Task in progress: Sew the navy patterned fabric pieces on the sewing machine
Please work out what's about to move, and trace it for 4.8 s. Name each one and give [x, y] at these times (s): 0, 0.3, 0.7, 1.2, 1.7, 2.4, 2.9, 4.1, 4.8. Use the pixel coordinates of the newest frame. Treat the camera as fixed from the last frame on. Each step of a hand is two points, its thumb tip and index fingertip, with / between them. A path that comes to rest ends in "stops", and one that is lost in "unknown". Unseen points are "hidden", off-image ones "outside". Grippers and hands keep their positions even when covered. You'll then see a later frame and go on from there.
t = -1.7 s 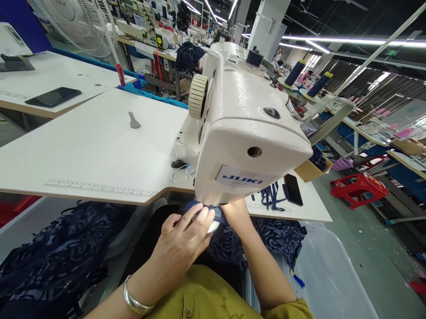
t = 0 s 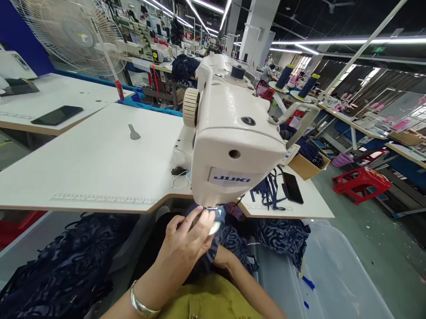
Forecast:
navy patterned garment piece: [216, 239] [228, 251] [220, 250] [222, 253] [217, 250] [216, 241] [220, 239] stops
left hand: [211, 230]/[217, 215] [185, 256]/[188, 259] [199, 259]/[201, 243] [213, 256]/[207, 258] [210, 254]/[210, 251] [201, 239]/[221, 229] [202, 227]/[213, 216] [200, 227]/[211, 215] [205, 234]/[219, 217]

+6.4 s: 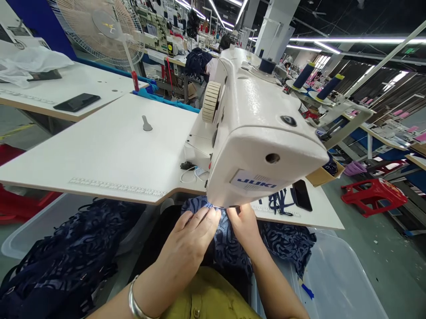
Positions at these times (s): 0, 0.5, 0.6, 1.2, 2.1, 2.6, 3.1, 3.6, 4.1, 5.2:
navy patterned garment piece: [224, 236] [225, 236] [227, 236] [225, 256] [218, 247] [223, 246] [222, 243] [225, 244] [227, 246] [230, 244]
narrow navy strap: hidden hidden hidden hidden [264, 196] [239, 202] [243, 204] [235, 205] [234, 206] hidden
left hand: [203, 231]/[222, 217] [205, 229]/[223, 216] [208, 229]/[225, 216] [213, 266]/[219, 238] [213, 221]/[212, 214] [216, 236]/[224, 225] [216, 235]/[225, 228] [213, 234]/[223, 227] [217, 234]/[229, 227] [225, 227]/[229, 215]
right hand: [231, 205]/[228, 202] [232, 204]/[229, 199] [232, 204]/[230, 199] [234, 244]/[237, 247] [266, 195]/[263, 201] [232, 207]/[232, 210] [235, 211]/[232, 207] [227, 209]/[231, 210] [226, 210]/[232, 211] [224, 193]/[221, 193]

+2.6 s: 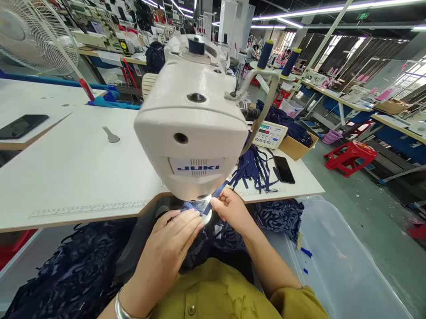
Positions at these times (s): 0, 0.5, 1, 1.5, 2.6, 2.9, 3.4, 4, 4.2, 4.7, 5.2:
navy patterned garment piece: [206, 237] [205, 235] [208, 235] [210, 237] [214, 234] [214, 233] [213, 234] [212, 235] [213, 235] [206, 234] [208, 236]
narrow navy strap: [218, 192] [222, 194] [215, 196] [214, 197] hidden hidden hidden hidden hidden [211, 199] [225, 201]
left hand: [198, 230]/[204, 218] [198, 229]/[206, 220] [195, 229]/[204, 220] [200, 228]/[209, 219] [206, 219]/[208, 208] [205, 219]/[209, 207] [203, 220]/[206, 207] [204, 225]/[207, 209] [205, 224]/[210, 210] [191, 224]/[204, 217] [188, 228]/[204, 220]
right hand: [211, 199]/[213, 201] [214, 202]/[213, 199] [207, 202]/[212, 202] [206, 203]/[213, 203] [204, 188]/[201, 188] [203, 185]/[200, 186] [202, 187]/[198, 189] [201, 187]/[196, 186] [199, 188]/[193, 184] [206, 206]/[209, 203] [206, 204]/[209, 204]

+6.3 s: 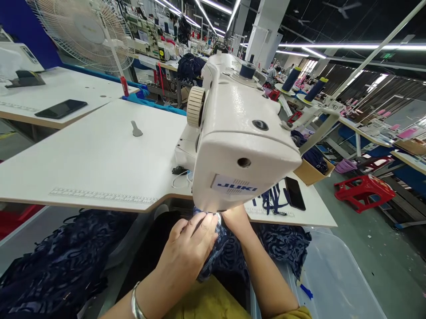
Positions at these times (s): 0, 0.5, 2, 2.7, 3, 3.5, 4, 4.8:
navy patterned garment piece: [223, 250] [221, 253] [210, 253] [217, 250] [224, 244] [232, 243] [222, 242] [218, 243]
left hand: [215, 233]/[221, 219] [213, 234]/[219, 222] [197, 241]/[210, 226] [206, 236]/[219, 222] [207, 239]/[217, 223] [224, 255]/[219, 223] [198, 238]/[203, 221] [196, 242]/[217, 229]
right hand: [217, 199]/[208, 192] [219, 202]/[214, 204] [215, 222]/[211, 220] [222, 212]/[223, 212] [231, 217]/[231, 218] [247, 226]/[253, 236] [246, 221]/[246, 219] [226, 221]/[217, 209]

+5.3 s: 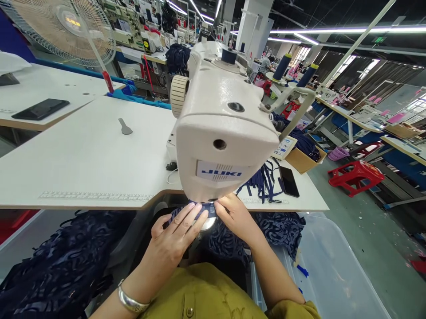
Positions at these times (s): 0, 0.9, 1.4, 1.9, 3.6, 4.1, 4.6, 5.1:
navy patterned garment piece: [214, 232] [216, 232] [216, 231] [216, 231] [248, 232] [279, 232] stops
navy patterned garment piece: hidden hidden hidden hidden [37, 301] [179, 261] [197, 251] [201, 251]
left hand: [187, 229]/[209, 214] [191, 232]/[210, 214] [190, 231]/[209, 212] [188, 231]/[203, 211] [34, 254]/[29, 261] [173, 222]/[173, 227] [190, 240]/[200, 232] [194, 244]/[202, 234]
right hand: [218, 203]/[212, 213] [216, 200]/[208, 207] [217, 200]/[208, 207] [215, 201]/[203, 200] [286, 200]/[286, 196] [213, 228]/[209, 222] [205, 231]/[199, 224] [212, 234]/[199, 224]

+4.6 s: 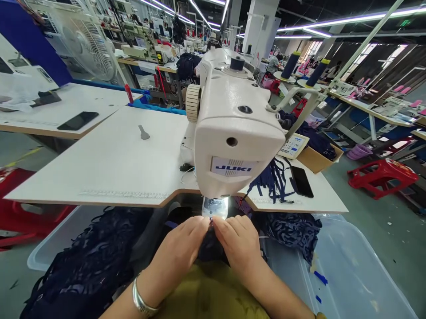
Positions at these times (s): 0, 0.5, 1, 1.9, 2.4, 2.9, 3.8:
navy patterned garment piece: [210, 244] [215, 244] [222, 241] [214, 246] [216, 239] [219, 241] [223, 236]
left hand: [204, 233]/[213, 226] [208, 237]/[215, 228] [216, 242]/[221, 226] [212, 241]/[215, 234] [215, 244]/[213, 250] [220, 250]/[221, 249] [225, 249]/[218, 254]
right hand: [217, 226]/[212, 219] [225, 228]/[212, 218] [234, 217]/[229, 219] [218, 233]/[217, 239] [216, 243]/[213, 242] [223, 244]/[222, 241] [228, 241]/[229, 239]

